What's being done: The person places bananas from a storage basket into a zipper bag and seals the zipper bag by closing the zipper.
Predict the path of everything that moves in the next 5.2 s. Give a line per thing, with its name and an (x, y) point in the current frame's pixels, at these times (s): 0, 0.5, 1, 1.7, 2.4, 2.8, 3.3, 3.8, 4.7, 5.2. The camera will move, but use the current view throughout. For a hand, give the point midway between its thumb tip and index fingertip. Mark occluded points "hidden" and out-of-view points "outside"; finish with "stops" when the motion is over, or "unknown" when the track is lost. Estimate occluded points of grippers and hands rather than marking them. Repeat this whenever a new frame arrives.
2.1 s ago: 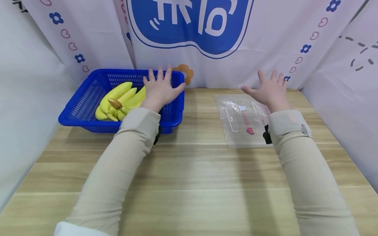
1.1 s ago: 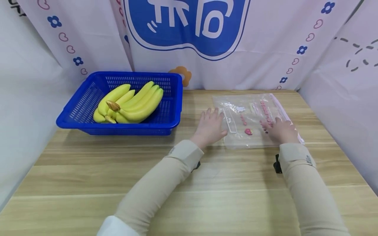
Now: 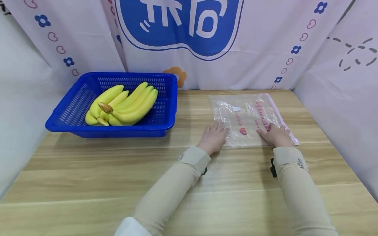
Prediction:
clear zipper bag with pink print: (248, 119) (247, 119) (246, 120) (244, 122) (243, 123) (242, 122) (241, 125) (240, 125) (236, 129) (236, 130)
right hand: (258, 127) (259, 127) (258, 126) (256, 127) (254, 127) (254, 130) (248, 133) (248, 132) (243, 131) (244, 129)

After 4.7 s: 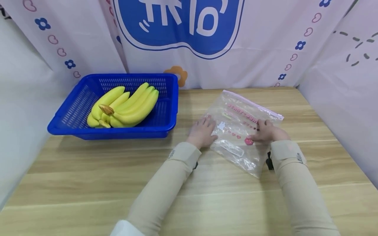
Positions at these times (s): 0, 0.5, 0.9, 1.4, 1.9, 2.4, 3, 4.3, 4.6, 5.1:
clear zipper bag with pink print: (239, 128) (239, 129) (238, 128) (235, 125) (234, 125) (232, 125) (231, 127) stops
right hand: (246, 130) (247, 129) (247, 128) (240, 131) (240, 131) (240, 128) (239, 128) (242, 127) (241, 127) (238, 126)

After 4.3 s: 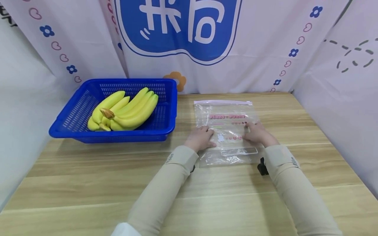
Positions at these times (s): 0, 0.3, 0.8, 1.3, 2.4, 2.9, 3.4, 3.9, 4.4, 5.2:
left hand: (210, 138) (210, 138) (210, 139) (211, 137) (201, 126) (199, 127) (200, 130) (199, 132) (200, 133) (196, 128)
right hand: (239, 131) (238, 130) (235, 129) (234, 130) (233, 130) (233, 131) (233, 131) (233, 130) (233, 128) (230, 130)

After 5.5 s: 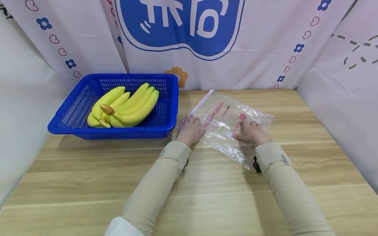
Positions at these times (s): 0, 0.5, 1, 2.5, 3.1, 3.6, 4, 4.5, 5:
left hand: (197, 123) (200, 124) (200, 126) (201, 128) (201, 128) (200, 126) (201, 126) stops

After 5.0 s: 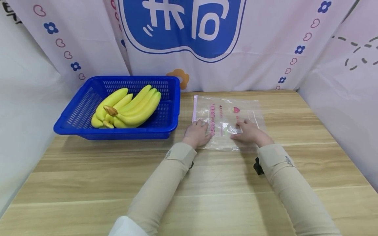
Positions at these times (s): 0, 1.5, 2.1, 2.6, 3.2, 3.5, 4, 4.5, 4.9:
clear zipper bag with pink print: (228, 123) (230, 122) (231, 122) (231, 122) (233, 122) (234, 122) (235, 121) (235, 119) (235, 117)
left hand: (205, 128) (206, 129) (189, 123) (190, 124) (195, 119) (196, 119) (199, 118) stops
right hand: (228, 130) (231, 128) (227, 128) (210, 131) (202, 128) (203, 127) (201, 130) (205, 127) (210, 122)

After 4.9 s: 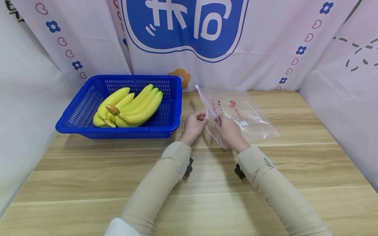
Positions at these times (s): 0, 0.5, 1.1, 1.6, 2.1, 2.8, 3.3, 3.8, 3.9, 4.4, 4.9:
clear zipper bag with pink print: (236, 117) (234, 113) (224, 105) (224, 101) (225, 96) (226, 101) (222, 98) (219, 100) (219, 100) (224, 100) (224, 100)
left hand: (202, 118) (203, 113) (195, 102) (192, 94) (191, 84) (194, 84) (191, 81) (186, 84) (185, 84) (189, 84) (189, 85)
right hand: (211, 122) (215, 117) (231, 99) (236, 90) (236, 89) (230, 85) (236, 81) (234, 81) (232, 80) (238, 79) (241, 80)

